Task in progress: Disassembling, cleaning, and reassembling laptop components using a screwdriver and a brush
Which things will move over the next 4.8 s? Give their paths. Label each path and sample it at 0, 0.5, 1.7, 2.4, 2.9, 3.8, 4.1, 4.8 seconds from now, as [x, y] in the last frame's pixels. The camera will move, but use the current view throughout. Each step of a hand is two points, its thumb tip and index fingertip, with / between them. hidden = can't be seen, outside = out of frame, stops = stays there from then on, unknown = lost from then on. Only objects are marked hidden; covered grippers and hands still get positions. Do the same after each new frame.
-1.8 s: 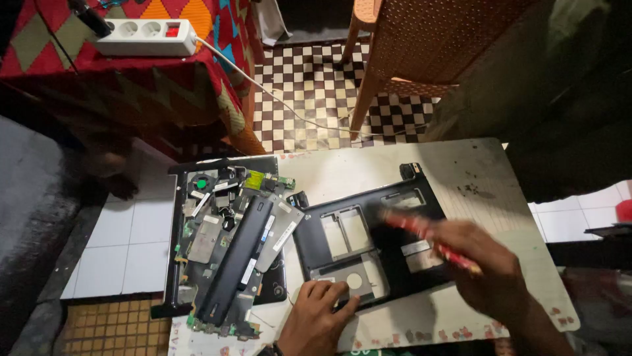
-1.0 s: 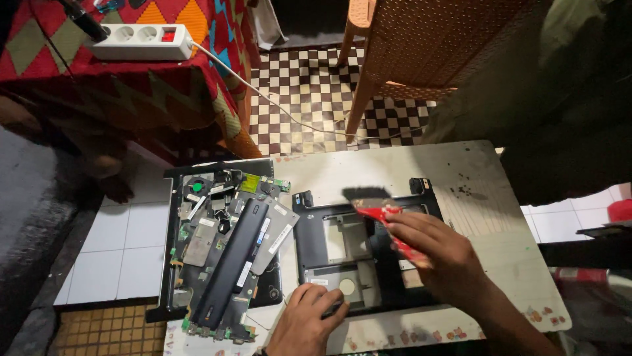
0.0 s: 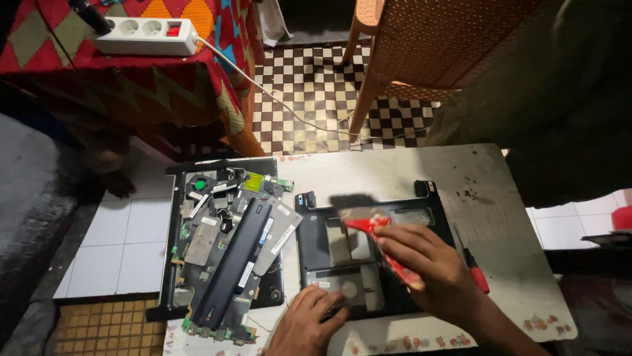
red-handled paintbrush: [375, 229] [381, 264] [405, 202] [393, 200] [367, 224] [349, 218] [347, 221] [341, 216]
black laptop bottom case: [379, 257] [381, 254] [383, 257] [377, 231] stops
left hand: [337, 321]/[347, 309] [335, 313]/[347, 307] [355, 320]/[354, 287] [348, 281]/[344, 240] [309, 242]/[309, 207] [295, 225]/[298, 203] [304, 238]/[300, 201] [306, 249]/[300, 205]
right hand: [388, 262]/[378, 241] [398, 287]/[382, 266] [407, 213]/[399, 196] [400, 210]/[385, 192] [374, 230]/[362, 219] [360, 229]/[348, 218] [358, 230]/[345, 217] [339, 226]/[329, 212]

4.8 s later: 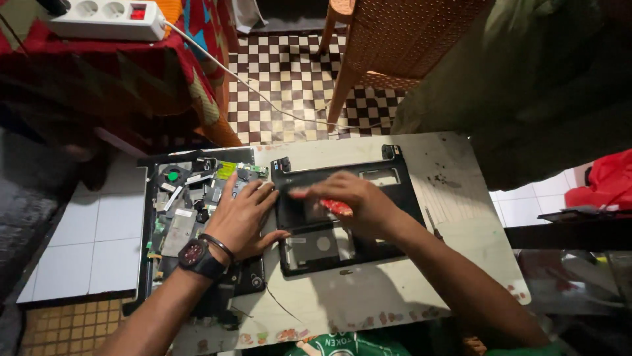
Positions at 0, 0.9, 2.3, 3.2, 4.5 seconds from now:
red-handled paintbrush: [318, 201] [310, 190] [313, 192] [315, 193] [346, 205]
right hand: [317, 211]/[306, 198] [317, 199]/[308, 189] [315, 200]/[305, 186] [319, 199]/[310, 188] [357, 215]/[341, 202]

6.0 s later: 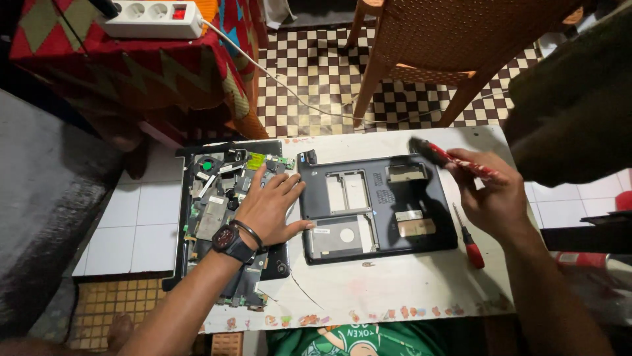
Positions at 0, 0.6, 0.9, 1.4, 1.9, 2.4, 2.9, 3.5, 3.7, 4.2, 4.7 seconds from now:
red-handled paintbrush: [452, 161] [435, 155] [439, 151] [452, 158] [440, 235] [437, 207] [375, 230] [359, 205] [340, 245] [332, 228] [329, 196]
left hand: [314, 224]/[304, 183] [311, 225]/[304, 184] [311, 226]/[304, 185] [314, 225]/[304, 182] [314, 225]/[304, 182] [313, 224]/[303, 183] [311, 225]/[303, 183] [294, 215]/[302, 183] [300, 217]/[303, 182] [296, 216]/[303, 184] [295, 209]/[295, 176]
right hand: [450, 169]/[451, 154] [438, 168]/[434, 150] [438, 159]/[434, 152] [455, 168]/[453, 156] [447, 244]/[431, 232] [449, 226]/[440, 201] [387, 245]/[377, 228] [363, 220]/[353, 203] [353, 256]/[337, 243] [339, 239]/[325, 222] [337, 208]/[319, 191]

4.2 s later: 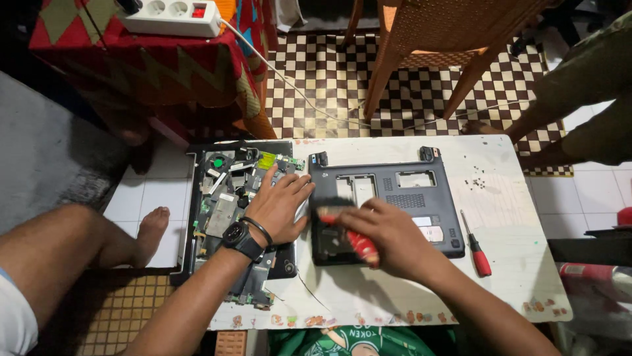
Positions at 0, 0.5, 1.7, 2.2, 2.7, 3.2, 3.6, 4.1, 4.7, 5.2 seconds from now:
red-handled paintbrush: [346, 229] [343, 198] [438, 232] [452, 202] [454, 214] [495, 281] [573, 253] [524, 265] [508, 264] [515, 257]
left hand: [306, 217]/[314, 185] [305, 210]/[307, 178] [285, 194]/[282, 168] [297, 232]/[286, 204] [360, 296]/[359, 261] stops
right hand: [353, 241]/[339, 223] [350, 210]/[332, 193] [437, 239]/[424, 215] [445, 226]/[441, 188] [450, 237]/[438, 203] [478, 292]/[455, 278] [552, 267]/[549, 247] [515, 305]/[508, 271] [499, 294]/[490, 271] [493, 264]/[495, 255]

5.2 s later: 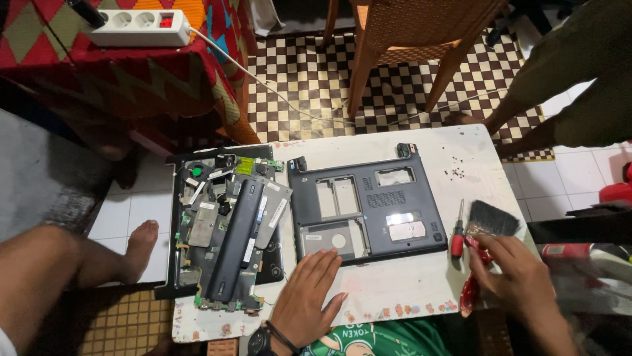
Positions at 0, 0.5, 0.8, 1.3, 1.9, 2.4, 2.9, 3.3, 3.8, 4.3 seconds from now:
red-handled screwdriver: [458, 233] [460, 233] [456, 227] [457, 220] [446, 222] [389, 255] [270, 241] [282, 236] [298, 229] [314, 223]
long black laptop battery: [237, 240] [238, 238] [239, 237] [240, 237] [239, 236] [216, 224] [212, 224] [213, 226] [217, 226] [232, 233]
grey metal cover plate: [274, 211] [274, 211] [274, 211] [274, 211] [274, 211] [274, 211] [259, 213] [254, 216] [259, 214] [304, 213]
left hand: [345, 293]/[341, 259] [282, 250]/[264, 224] [260, 249]/[227, 225] [253, 249]/[224, 226] [248, 245]/[227, 227] [226, 242]/[203, 221] [222, 243]/[199, 224] [224, 243]/[201, 224] [226, 242]/[203, 224] [242, 245]/[221, 225]
right hand: [472, 249]/[474, 240] [451, 245]/[457, 228] [452, 246]/[450, 234] [464, 234]/[450, 222] [434, 242]/[440, 228] [370, 242]/[392, 243] [270, 259]/[260, 209] [243, 263]/[243, 190] [251, 258]/[253, 190] [296, 258]/[303, 189]

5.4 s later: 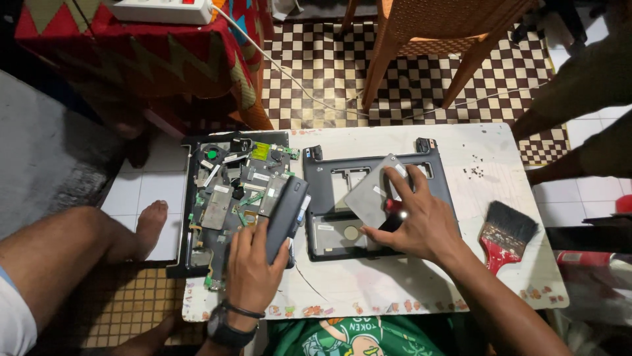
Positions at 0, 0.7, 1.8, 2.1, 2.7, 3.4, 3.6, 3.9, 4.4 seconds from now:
red-handled screwdriver: [392, 207] [427, 200] [407, 203] [414, 201] [405, 205] [397, 210] [396, 211] [392, 214] [386, 218]
long black laptop battery: [279, 227] [367, 278] [363, 279] [291, 237] [239, 203] [242, 206] [243, 207] [245, 208] [235, 215]
grey metal cover plate: [378, 192] [408, 186] [388, 190] [397, 187] [388, 192] [379, 197] [378, 199] [373, 202] [365, 206]
left hand: [287, 243]/[267, 221] [362, 296]/[362, 265] [356, 294]/[355, 263] [291, 255]/[284, 230] [246, 217]/[225, 204] [253, 218]/[229, 204] [254, 218]/[230, 205] [256, 217]/[230, 207] [308, 234]/[290, 206]
right hand: [364, 231]/[386, 166] [393, 222]/[422, 158] [376, 227]/[398, 167] [383, 224]/[406, 165] [377, 226]/[396, 170] [369, 232]/[387, 172] [369, 235]/[386, 175] [366, 240]/[383, 175] [359, 249]/[375, 181]

